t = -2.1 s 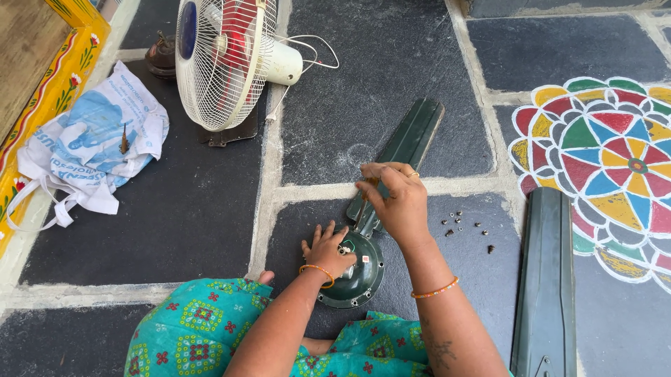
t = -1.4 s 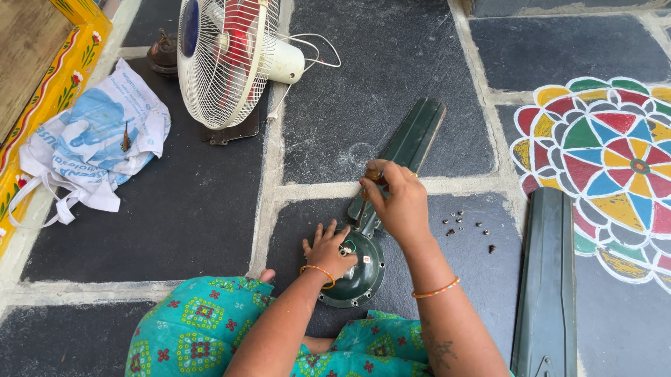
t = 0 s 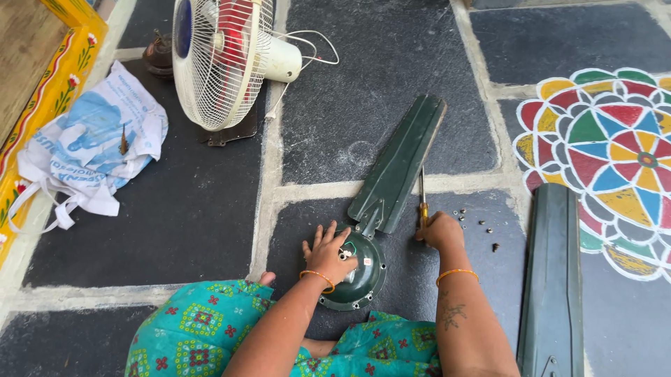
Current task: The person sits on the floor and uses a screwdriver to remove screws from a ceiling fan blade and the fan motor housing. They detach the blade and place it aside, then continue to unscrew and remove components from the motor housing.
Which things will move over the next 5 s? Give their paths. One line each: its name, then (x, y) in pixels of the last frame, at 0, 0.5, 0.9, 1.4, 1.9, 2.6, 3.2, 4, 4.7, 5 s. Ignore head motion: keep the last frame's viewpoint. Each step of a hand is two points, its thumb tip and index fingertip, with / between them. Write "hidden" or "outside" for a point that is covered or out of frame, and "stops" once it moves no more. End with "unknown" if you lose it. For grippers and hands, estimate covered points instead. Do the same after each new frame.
right hand: (419, 236)/(431, 226) (372, 211)/(380, 209) (355, 230)/(362, 226) (356, 230)/(358, 226) (360, 220)/(361, 215) (483, 206)/(485, 200) (467, 218)/(474, 217) (463, 223)/(470, 217) (400, 203)/(415, 196) (391, 208)/(411, 196)

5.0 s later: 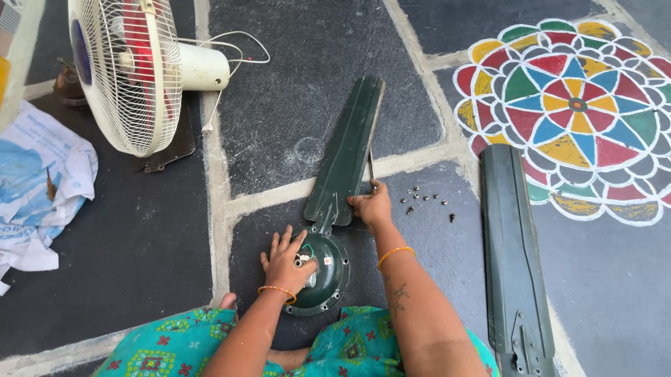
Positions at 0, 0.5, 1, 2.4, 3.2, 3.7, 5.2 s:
yellow-handled screwdriver: (371, 168) (371, 168) (371, 168) (350, 195) (331, 209) (281, 280) (125, 307)
dark green fan blade: (346, 153) (362, 142) (560, 199) (533, 280) stops
round green fan motor housing: (310, 273) (308, 273) (309, 273) (304, 282) (299, 275) (305, 277) (304, 257)
left hand: (316, 266)/(305, 232) (315, 266)/(305, 234) (316, 267)/(306, 234) (309, 284)/(313, 233) (321, 293)/(294, 237) (318, 307)/(301, 228) (323, 303)/(288, 231)
right hand: (351, 200)/(369, 183) (380, 171)/(381, 170) (492, 164)/(492, 170) (368, 221)/(389, 213) (374, 233)/(380, 223) (400, 220)/(414, 203) (335, 233)/(341, 209)

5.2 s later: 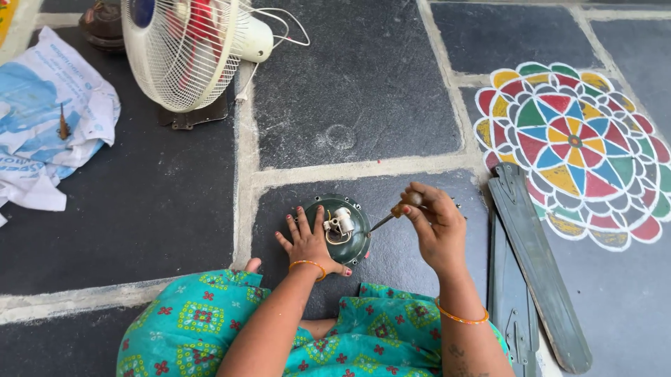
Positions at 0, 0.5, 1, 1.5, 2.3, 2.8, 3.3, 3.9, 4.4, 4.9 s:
yellow-handled screwdriver: (396, 212) (397, 213) (407, 216) (411, 209) (402, 212) (402, 211) (400, 211) (402, 217) (409, 213) (404, 210)
right hand: (404, 207)/(412, 186) (409, 208)/(409, 188) (401, 208)/(413, 188) (414, 197)/(434, 180) (410, 204)/(416, 181) (413, 200)/(415, 181) (411, 202)/(412, 186) (402, 204)/(415, 192) (414, 195)/(428, 173) (410, 200)/(421, 180)

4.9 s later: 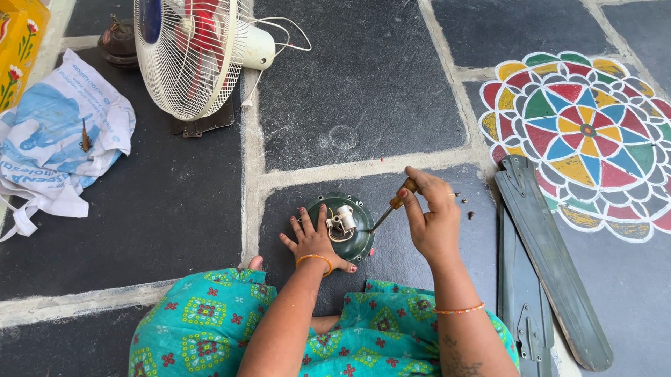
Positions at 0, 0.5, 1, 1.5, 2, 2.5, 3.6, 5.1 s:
yellow-handled screwdriver: (394, 203) (400, 202) (401, 206) (400, 203) (406, 200) (403, 205) (428, 179) (368, 197)
right hand: (400, 193)/(409, 172) (412, 189)/(419, 173) (408, 190)/(418, 185) (410, 188)/(420, 176) (423, 190)/(426, 176) (407, 190)/(418, 185) (450, 182)/(464, 179) (374, 232)/(371, 226)

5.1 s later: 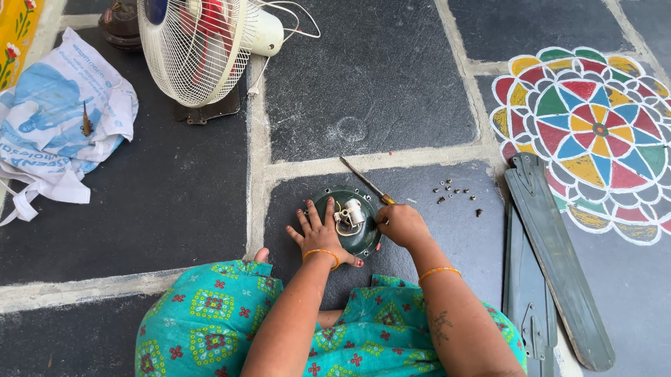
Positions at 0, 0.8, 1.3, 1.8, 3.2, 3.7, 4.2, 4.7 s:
dark metal screw: (376, 223) (374, 220) (444, 203) (441, 202) (439, 214) stops
right hand: (380, 227)/(378, 220) (383, 225)/(378, 214) (440, 203)/(444, 201) (432, 201)/(436, 203) (445, 207)/(442, 215) (386, 214)/(396, 204) (384, 226)/(392, 213) (388, 225)/(396, 216)

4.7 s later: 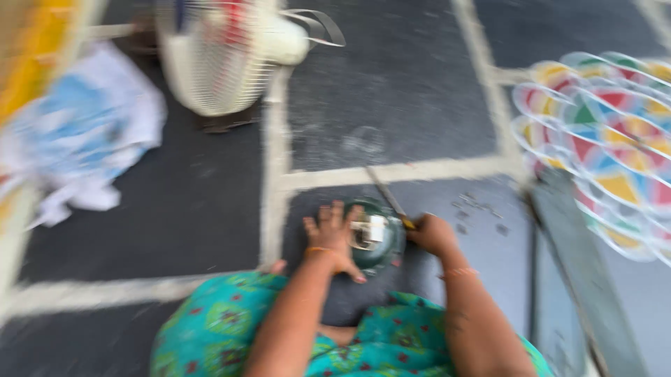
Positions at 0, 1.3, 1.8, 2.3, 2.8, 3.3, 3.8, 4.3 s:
yellow-handled screwdriver: (395, 205) (413, 195) stops
small brown screwdriver: (111, 131) (111, 131) (96, 118) (97, 137) (216, 195) (265, 253) (239, 246) (213, 239)
left hand: (358, 283)/(354, 205) (142, 157)/(122, 140) (138, 146)/(118, 127) (135, 161)/(101, 139) (187, 187)/(194, 182) (266, 264)/(251, 237) (285, 264)/(283, 246) (214, 244)/(209, 245)
right hand: (408, 234)/(416, 225) (371, 217)/(380, 203) (358, 194)/(366, 180) (377, 209)/(387, 189) (415, 233)/(432, 211) (462, 264)/(479, 238) (536, 322)/(556, 300) (359, 315)/(362, 297)

